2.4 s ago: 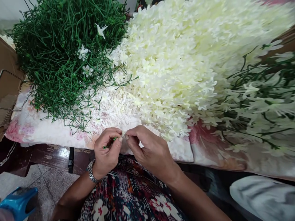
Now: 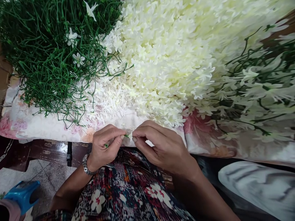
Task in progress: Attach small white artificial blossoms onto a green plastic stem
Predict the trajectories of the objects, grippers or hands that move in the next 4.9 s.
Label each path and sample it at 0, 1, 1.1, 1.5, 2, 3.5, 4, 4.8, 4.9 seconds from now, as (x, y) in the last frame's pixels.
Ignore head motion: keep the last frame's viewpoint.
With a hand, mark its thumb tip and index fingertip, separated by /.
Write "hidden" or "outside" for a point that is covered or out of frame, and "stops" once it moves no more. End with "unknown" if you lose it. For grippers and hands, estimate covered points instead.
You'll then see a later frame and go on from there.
green plastic stem: (111, 143) (118, 145) (119, 144) (120, 144) (111, 139) (104, 137) (113, 134) (129, 138) (118, 134)
small white blossom: (130, 136) (131, 133) (131, 133) (130, 133) (131, 135) (133, 146) (130, 159) (132, 158) (127, 158)
small white blossom: hidden hidden hidden hidden hidden hidden hidden (143, 127) (134, 128)
left hand: (122, 137)/(129, 135) (126, 135)/(130, 136) (125, 135)/(130, 136) (125, 135)/(129, 137) (124, 135)/(128, 137) (118, 126)/(121, 124) (129, 126)/(133, 127) (139, 129)/(143, 132) (128, 128)/(131, 131)
right hand: (137, 139)/(133, 139) (135, 136)/(132, 135) (135, 136)/(132, 136) (134, 135)/(130, 136) (140, 139)/(136, 134) (137, 148)/(134, 146) (166, 130)/(163, 128) (150, 130)/(144, 124) (151, 128)/(143, 121)

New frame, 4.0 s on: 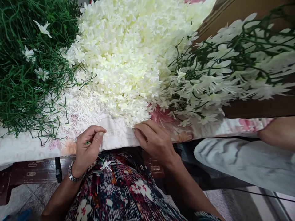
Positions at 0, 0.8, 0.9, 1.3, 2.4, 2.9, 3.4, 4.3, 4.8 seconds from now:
green plastic stem: (88, 144) (103, 144) (93, 143) (66, 147) (73, 143) (77, 142) (78, 144) (79, 151) (77, 153)
small white blossom: (106, 165) (107, 164) (104, 165) (88, 170) (92, 170) (95, 170) (96, 170) (96, 171) (93, 174)
small white blossom: hidden (114, 131) (107, 134) (83, 135) (87, 133) (90, 134) (89, 133) (91, 137) (89, 141)
white plastic stamen: hidden hidden hidden hidden (101, 130) (102, 132) (96, 136) (93, 136) (90, 142)
left hand: (102, 133)/(106, 133) (111, 134)/(115, 137) (102, 135)/(104, 138) (78, 136)/(79, 138) (82, 136)/(83, 139) (85, 136)/(86, 139) (86, 136)/(86, 141) (88, 139)/(87, 136) (89, 142)/(88, 140)
right hand: (137, 129)/(135, 128) (122, 133)/(115, 128) (123, 130)/(116, 125) (102, 124)/(102, 124) (105, 130)/(100, 131) (102, 132)/(99, 132) (99, 136)/(95, 133) (96, 138)/(89, 134) (95, 143)/(87, 141)

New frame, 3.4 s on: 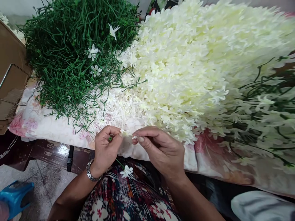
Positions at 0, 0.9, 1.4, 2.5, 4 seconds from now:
green plastic stem: (111, 140) (112, 147) (110, 149) (107, 146) (113, 146)
small white blossom: (127, 172) (129, 173) (125, 175) (122, 177) (127, 177)
small white blossom: (124, 133) (128, 138) (126, 141) (126, 142) (129, 138)
white plastic stamen: (135, 138) (132, 138) (129, 143) hidden (133, 141)
left hand: (120, 134)/(120, 139) (124, 138)/(123, 136) (124, 142)/(125, 140) (125, 141)/(125, 140) (127, 138)/(127, 140)
right hand: (137, 139)/(135, 136) (133, 141)/(131, 134) (132, 145)/(128, 141) (131, 144)/(128, 141) (132, 144)/(129, 137)

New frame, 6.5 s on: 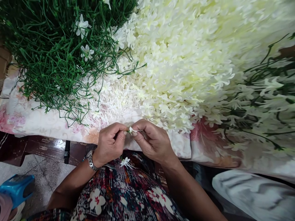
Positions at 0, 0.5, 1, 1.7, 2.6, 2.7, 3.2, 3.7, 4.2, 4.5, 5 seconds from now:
green plastic stem: (127, 131) (127, 133) (125, 134) (125, 132) (125, 133) (124, 133) (120, 155) (127, 132) (126, 130) (126, 130) (113, 160)
small white blossom: (125, 162) (125, 161) (124, 163) (124, 163) (127, 161) (128, 160) (125, 163) (127, 162) (130, 158) (127, 160) (114, 174)
small white blossom: (132, 131) (131, 131) (129, 132) (130, 131) (128, 132) (128, 132) (131, 132) (131, 131) (129, 129) (129, 129) (131, 137)
left hand: (125, 132)/(129, 136) (125, 133)/(129, 136) (124, 132)/(128, 136) (124, 133)/(128, 135) (123, 132)/(127, 136) (123, 132)/(127, 136) (125, 131)/(127, 134) (125, 133)/(128, 133) (124, 131)/(127, 132) (124, 130)/(127, 133) (130, 136)/(126, 137)
right hand: (135, 133)/(133, 132) (134, 133)/(132, 133) (132, 133)/(131, 133) (135, 134)/(133, 134) (134, 135)/(129, 136) (134, 135)/(129, 136) (141, 139)/(138, 134) (138, 135)/(133, 135) (135, 133)/(131, 133) (135, 133)/(129, 133) (146, 146)/(144, 138)

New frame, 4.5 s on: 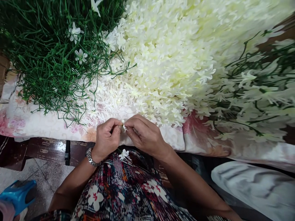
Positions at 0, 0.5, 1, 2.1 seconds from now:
green plastic stem: (121, 126) (109, 154) (109, 155) (113, 153)
small white blossom: (124, 155) (111, 167) (112, 165) (117, 162)
small white blossom: (124, 125) (125, 132) (125, 132) (124, 129)
left hand: (120, 127)/(123, 129) (124, 131)/(121, 132) (126, 131)/(124, 134) (123, 130)/(124, 134)
right hand: (130, 128)/(124, 128) (139, 139)/(135, 131) (132, 136)/(129, 135) (130, 133)/(127, 133)

